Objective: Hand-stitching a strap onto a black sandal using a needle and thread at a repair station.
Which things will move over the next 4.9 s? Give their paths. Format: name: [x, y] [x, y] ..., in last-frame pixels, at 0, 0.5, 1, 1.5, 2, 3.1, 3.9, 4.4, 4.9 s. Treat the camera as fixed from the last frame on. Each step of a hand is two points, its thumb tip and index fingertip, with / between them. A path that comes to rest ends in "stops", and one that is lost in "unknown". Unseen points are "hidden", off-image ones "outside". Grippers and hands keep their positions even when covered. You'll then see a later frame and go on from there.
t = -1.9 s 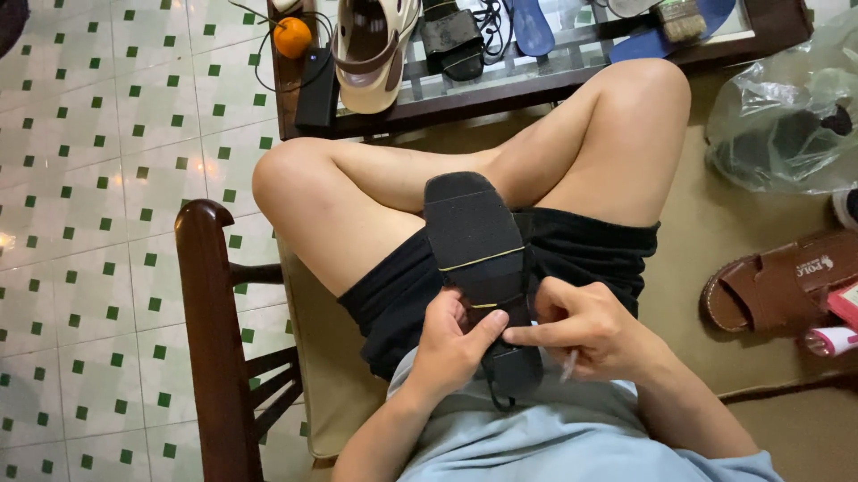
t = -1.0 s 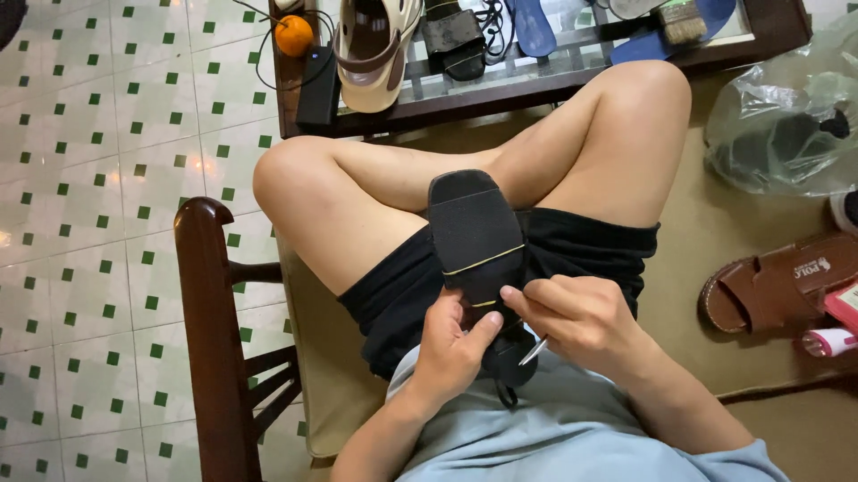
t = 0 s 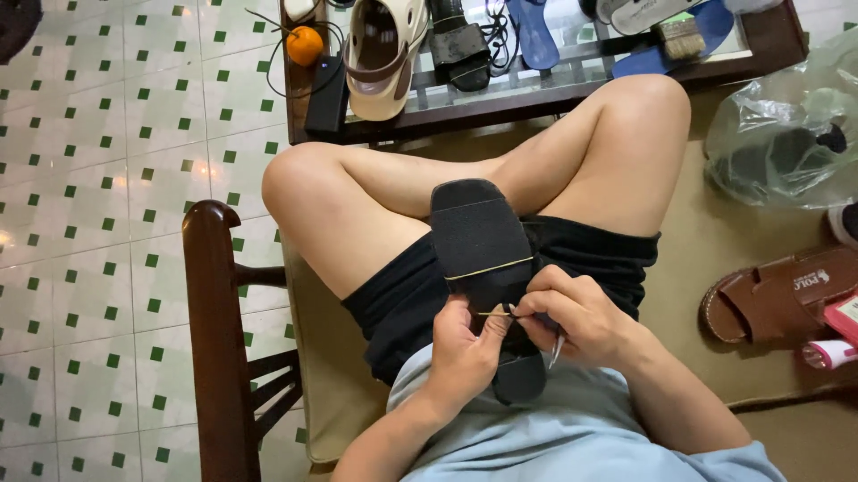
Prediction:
metal tweezers: [556, 349] [558, 355] [541, 314] [535, 316] [527, 312] [541, 285] [526, 303] stops
left hand: [508, 305]/[502, 289] [510, 301]/[505, 282] [514, 304]/[510, 288] [509, 304]/[504, 283] [507, 303]/[502, 287] [499, 295]/[502, 276] [497, 300]/[491, 304] [496, 300]/[488, 313] [500, 300]/[489, 316]
right hand: [524, 311]/[522, 306] [527, 317]/[523, 310] [567, 313]/[550, 302] [558, 308]/[536, 294] [553, 304]/[529, 292] [569, 286]/[538, 266] [540, 315]/[548, 309] stops

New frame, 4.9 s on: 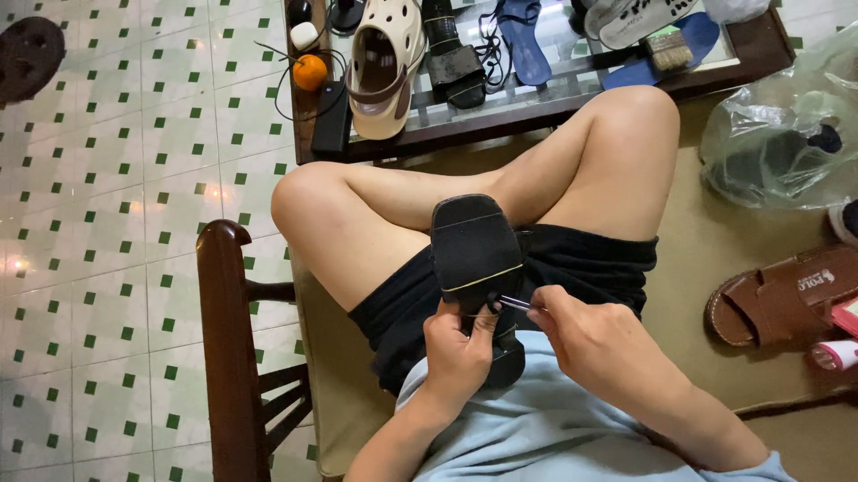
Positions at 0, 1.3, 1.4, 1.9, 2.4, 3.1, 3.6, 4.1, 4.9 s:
black sandal with rubber bands: [483, 288] [474, 287] [472, 287] [471, 286] [473, 286] [466, 285] [464, 287] [470, 288] [463, 287]
metal tweezers: [520, 304] [521, 297] [518, 298] [509, 297] [503, 239] [516, 296] [504, 295] [520, 205] [535, 241]
thin black strap: hidden hidden hidden hidden [484, 263] [448, 247] [448, 247] [486, 192] [418, 211]
left hand: [496, 304]/[487, 319] [484, 302]/[480, 286] [483, 301]/[479, 285] [484, 304]/[482, 297] [485, 299]/[481, 281] [479, 302]/[475, 292] [479, 305]/[474, 300] [483, 303]/[481, 294] [477, 301]/[474, 291]
right hand: [534, 317]/[544, 311] [537, 304]/[554, 310] [534, 304]/[550, 309] [522, 301]/[546, 311] [519, 252]/[536, 246] [529, 302]/[556, 313] [514, 299]/[542, 313] [532, 216]/[554, 219] [557, 250]/[574, 255]

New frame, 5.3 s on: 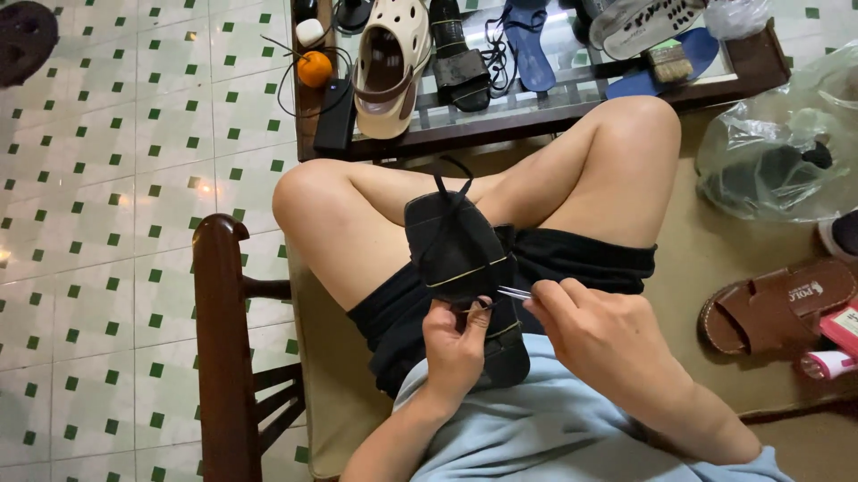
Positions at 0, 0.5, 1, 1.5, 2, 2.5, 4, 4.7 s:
black sandal with rubber bands: [471, 285] [467, 284] [471, 287] [471, 284] [469, 284] [480, 283] [479, 282] [410, 240]
metal tweezers: [517, 293] [505, 291] [556, 162] [536, 268] [520, 291] [595, 228] [517, 233] hidden
thin black strap: [453, 201] [453, 201] [453, 201] [453, 201] [453, 201] [511, 215] [486, 242] [660, 348]
left hand: [487, 302]/[481, 293] [483, 302]/[478, 296] [483, 300]/[478, 286] [483, 297]/[481, 283] [483, 298]/[478, 303] [491, 306]/[486, 294] [499, 308]/[484, 289] [436, 255]/[420, 260]
right hand: [531, 300]/[556, 312] [515, 291]/[547, 319] [571, 176]/[595, 190] [519, 290]/[523, 262] [518, 289]/[515, 284] [579, 226]/[575, 217] [482, 231]/[489, 236] [748, 365]/[722, 361]

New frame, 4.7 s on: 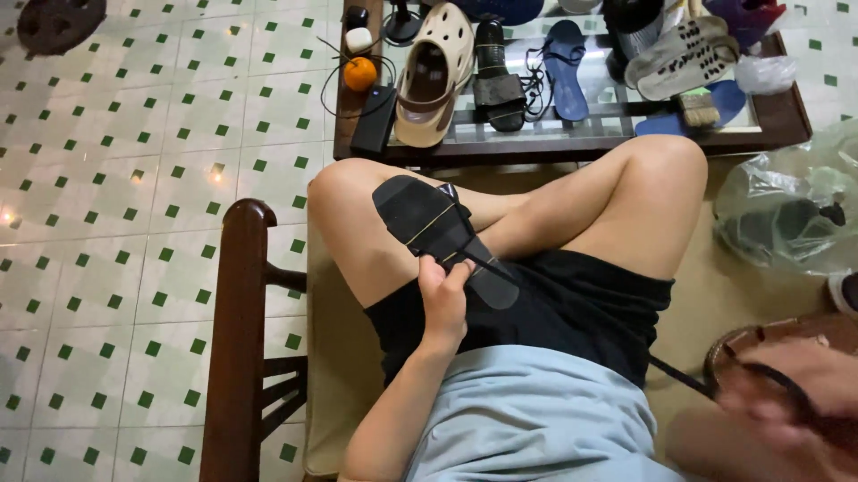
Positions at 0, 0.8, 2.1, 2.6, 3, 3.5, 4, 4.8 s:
black sandal with rubber bands: [445, 242] [450, 250] [500, 282] [505, 281] [504, 281] [504, 284] [510, 291] [512, 291]
metal tweezers: hidden hidden [538, 325] [547, 335] [546, 338] [563, 344] [556, 312] [553, 310]
thin black strap: [677, 375] [616, 385] stops
left hand: [469, 259]/[452, 263] [475, 271]/[454, 286] [516, 323]/[512, 303] [518, 324]/[514, 297] [517, 320]/[511, 300] [517, 301]/[508, 298] [520, 308]/[513, 301] [520, 309]/[518, 300]
right hand: [759, 403]/[732, 397] [785, 380]/[761, 382] [520, 312]/[512, 300] [539, 303]/[528, 301] [536, 303]/[534, 298] [540, 310]/[537, 309] [573, 316]/[557, 297] [629, 329]/[555, 286]

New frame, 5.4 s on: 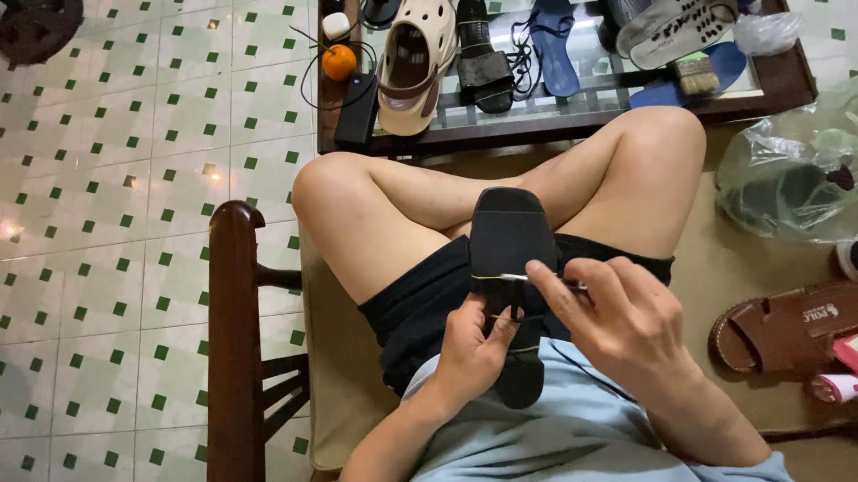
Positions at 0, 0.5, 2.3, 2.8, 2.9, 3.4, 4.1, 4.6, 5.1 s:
black sandal with rubber bands: [513, 291] [512, 291] [436, 238] [450, 252] [451, 254] [458, 261] [451, 253] [458, 254] [486, 273]
metal tweezers: [530, 278] [593, 130] hidden [507, 288] [506, 284] [505, 335] [519, 469] [540, 473] [529, 331]
thin black strap: [585, 371] [569, 221] hidden hidden hidden hidden hidden hidden hidden
left hand: [517, 308]/[518, 292] [514, 309]/[504, 315] [455, 275]/[444, 250] [469, 288]/[474, 299] [469, 290]/[475, 297] [476, 290]/[484, 300] [469, 283]/[467, 281] [475, 289]/[473, 277] [498, 310]/[501, 294]
right hand: [593, 278]/[530, 262] [665, 123]/[620, 111] [828, 281]/[834, 264] [491, 294]/[500, 275] [489, 287]/[497, 277] [504, 328]/[496, 323] [518, 481]/[501, 478] [541, 481]/[513, 461] [522, 296]/[502, 289]

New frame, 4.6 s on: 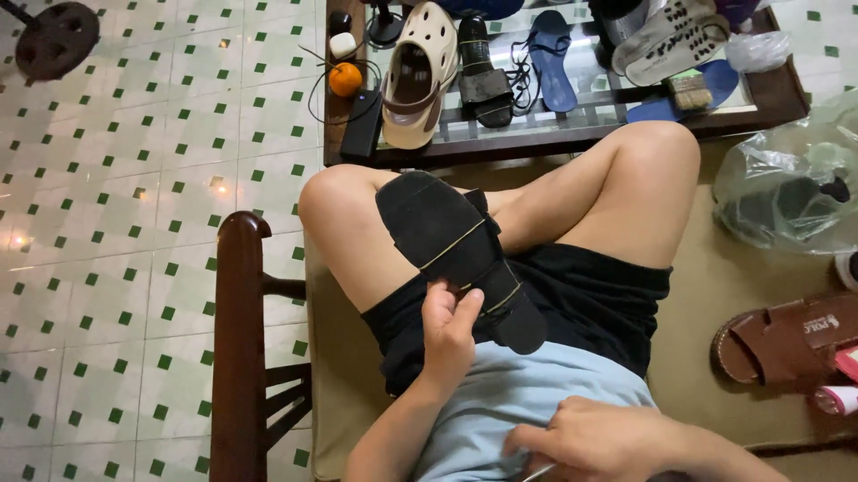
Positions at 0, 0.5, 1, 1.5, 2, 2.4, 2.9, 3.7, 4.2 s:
black sandal with rubber bands: [459, 258] [486, 277] stops
metal tweezers: [539, 473] [528, 331] [514, 336] [531, 350] [529, 297] [520, 303] [510, 296] [498, 211] [507, 148]
thin black strap: hidden hidden hidden hidden hidden hidden hidden [499, 250] [497, 219]
left hand: [476, 292]/[473, 282] [497, 312]/[500, 297] [492, 315]/[493, 300] [494, 303]/[488, 304] [495, 302]/[493, 289] [497, 303]/[496, 295] [496, 303]/[496, 293] [494, 307]/[489, 295] [493, 298]/[490, 299]
right hand: [540, 480]/[512, 460] [521, 298]/[501, 290] [518, 296]/[512, 295] [520, 312]/[512, 314] [567, 302]/[540, 285] [554, 309]/[528, 284] [541, 299]/[524, 279] [545, 207]/[518, 199] [577, 134]/[526, 134]

